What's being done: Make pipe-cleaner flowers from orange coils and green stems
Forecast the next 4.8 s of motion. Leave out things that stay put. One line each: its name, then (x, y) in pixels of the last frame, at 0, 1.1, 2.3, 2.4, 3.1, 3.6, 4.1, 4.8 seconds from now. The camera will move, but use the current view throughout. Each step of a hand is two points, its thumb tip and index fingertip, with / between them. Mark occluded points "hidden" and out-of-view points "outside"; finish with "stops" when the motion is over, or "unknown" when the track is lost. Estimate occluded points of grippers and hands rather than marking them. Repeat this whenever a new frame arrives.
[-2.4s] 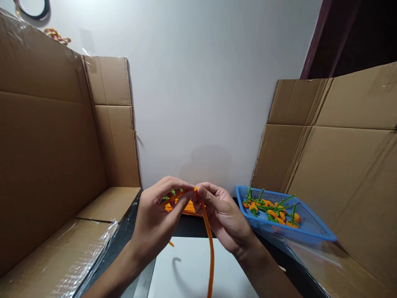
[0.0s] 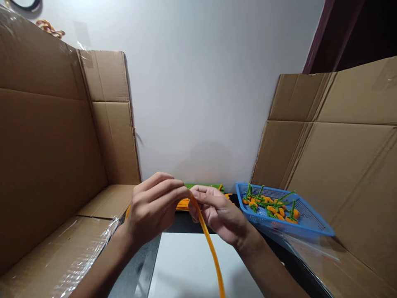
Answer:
long orange pipe cleaner: (190, 193) (192, 198) (194, 188) (195, 190) (193, 199) (195, 199) stops
left hand: (185, 192)/(192, 196) (187, 196)/(194, 197) (189, 190)/(192, 190) (190, 191)/(193, 192) (195, 197)/(191, 206) (192, 201)/(191, 207) (190, 201)/(191, 202) (192, 200)/(195, 202)
right hand: (192, 191)/(192, 200) (195, 200)/(195, 205) (202, 189)/(196, 194) (201, 191)/(196, 195) (201, 201)/(193, 203) (200, 201)/(194, 201) (203, 197)/(194, 204) (200, 197)/(197, 206)

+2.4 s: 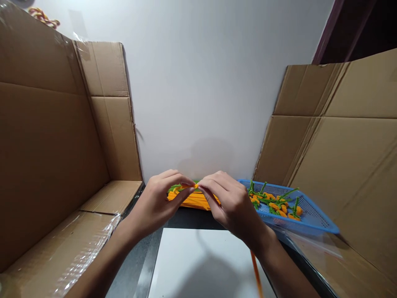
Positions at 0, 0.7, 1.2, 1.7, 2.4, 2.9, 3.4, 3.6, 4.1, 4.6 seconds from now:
long orange pipe cleaner: (196, 186) (195, 196) (196, 196) (196, 196) (198, 194) (198, 196) stops
left hand: (192, 188)/(195, 189) (197, 194)/(193, 203) (194, 197)/(193, 203) (191, 198)/(193, 199) (194, 197)/(196, 199) (191, 198)/(196, 202) (194, 199)/(196, 205) (194, 201)/(197, 205) (195, 201)/(194, 204) (197, 200)/(194, 207)
right hand: (203, 187)/(198, 191) (203, 198)/(195, 199) (202, 198)/(195, 198) (205, 194)/(196, 200) (202, 194)/(198, 202) (202, 197)/(200, 209) (200, 197)/(202, 210) (197, 204)/(205, 209) stops

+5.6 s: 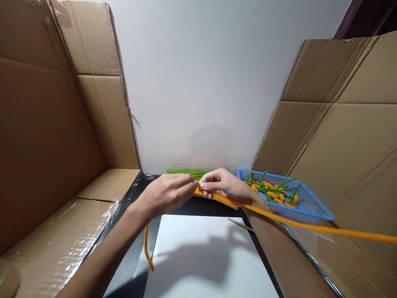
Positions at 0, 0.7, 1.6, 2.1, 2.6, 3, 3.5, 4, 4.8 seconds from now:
long orange pipe cleaner: (199, 185) (196, 180) (194, 178) (195, 178) (195, 176) (194, 178) (195, 180) (197, 185) (205, 196)
left hand: (194, 188)/(195, 191) (195, 179)/(193, 185) (189, 175)/(188, 182) (187, 172)/(190, 181) (192, 174)/(192, 175) (190, 177)/(190, 184) (198, 180)/(188, 197) (199, 186)/(188, 198) (198, 196)/(196, 209)
right hand: (196, 190)/(202, 193) (203, 186)/(197, 179) (201, 181)/(196, 180) (203, 178)/(196, 184) (202, 176)/(197, 177) (201, 179)/(198, 186) (202, 181)/(197, 187) (202, 185)/(197, 192) (207, 201)/(215, 212)

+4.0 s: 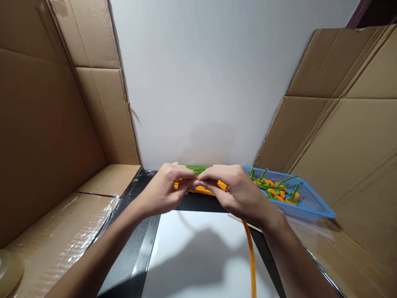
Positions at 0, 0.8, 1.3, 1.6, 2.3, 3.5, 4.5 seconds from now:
long orange pipe cleaner: (198, 181) (206, 192) (204, 181) (205, 171) (205, 163) (213, 213) (200, 193)
left hand: (200, 182)/(189, 194) (199, 191)/(197, 204) (204, 184)/(197, 181) (190, 170)/(183, 180) (163, 162)/(158, 169) (217, 222)/(212, 220) (200, 192)/(197, 198)
right hand: (203, 181)/(198, 188) (208, 197)/(216, 208) (211, 184)/(207, 185) (215, 170)/(212, 178) (239, 168)/(240, 177) (243, 193)/(248, 196) (256, 204)/(262, 212)

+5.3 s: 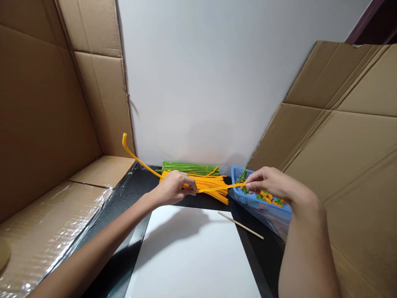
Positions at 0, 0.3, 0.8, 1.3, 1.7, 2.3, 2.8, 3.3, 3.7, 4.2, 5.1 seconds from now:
long orange pipe cleaner: (197, 190) (197, 190) (200, 183) (204, 176) (209, 165) (213, 160) (200, 162) (200, 165) (197, 162) stops
thin wooden stick: (241, 225) (241, 225) (237, 234) (239, 249) stops
left hand: (193, 190)/(196, 195) (189, 188)/(195, 195) (197, 184)/(198, 185) (190, 176)/(190, 178) (194, 167)/(192, 171) (204, 174)/(204, 178) (205, 169)/(199, 174) (201, 169)/(198, 172) (199, 166)/(200, 173) (198, 163)/(193, 175) (196, 163)/(195, 168)
right hand: (244, 187)/(249, 194) (247, 191)/(247, 193) (205, 182)/(200, 188) (237, 179)/(232, 183) (214, 174)/(211, 179) (214, 162)/(206, 156) (202, 164)/(195, 162) (197, 169)/(190, 162) (198, 164)/(191, 160) (197, 165)/(192, 159) (195, 162)/(192, 176)

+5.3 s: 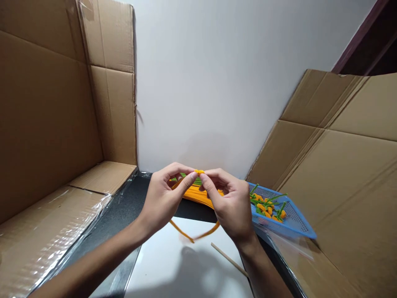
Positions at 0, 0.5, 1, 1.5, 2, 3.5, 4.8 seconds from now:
long orange pipe cleaner: (199, 172) (196, 171) (198, 180) (200, 180) (198, 179) stops
left hand: (201, 174)/(198, 179) (198, 174)/(197, 176) (200, 181)/(195, 195) (200, 179)/(197, 192) (199, 176)/(191, 193) (198, 175)/(194, 190) (200, 184)/(190, 191)
right hand: (200, 175)/(196, 180) (203, 176)/(194, 174) (202, 179)/(195, 176) (199, 181)/(195, 183) (196, 183)/(193, 176) (203, 185)/(197, 184) (202, 185)/(192, 185)

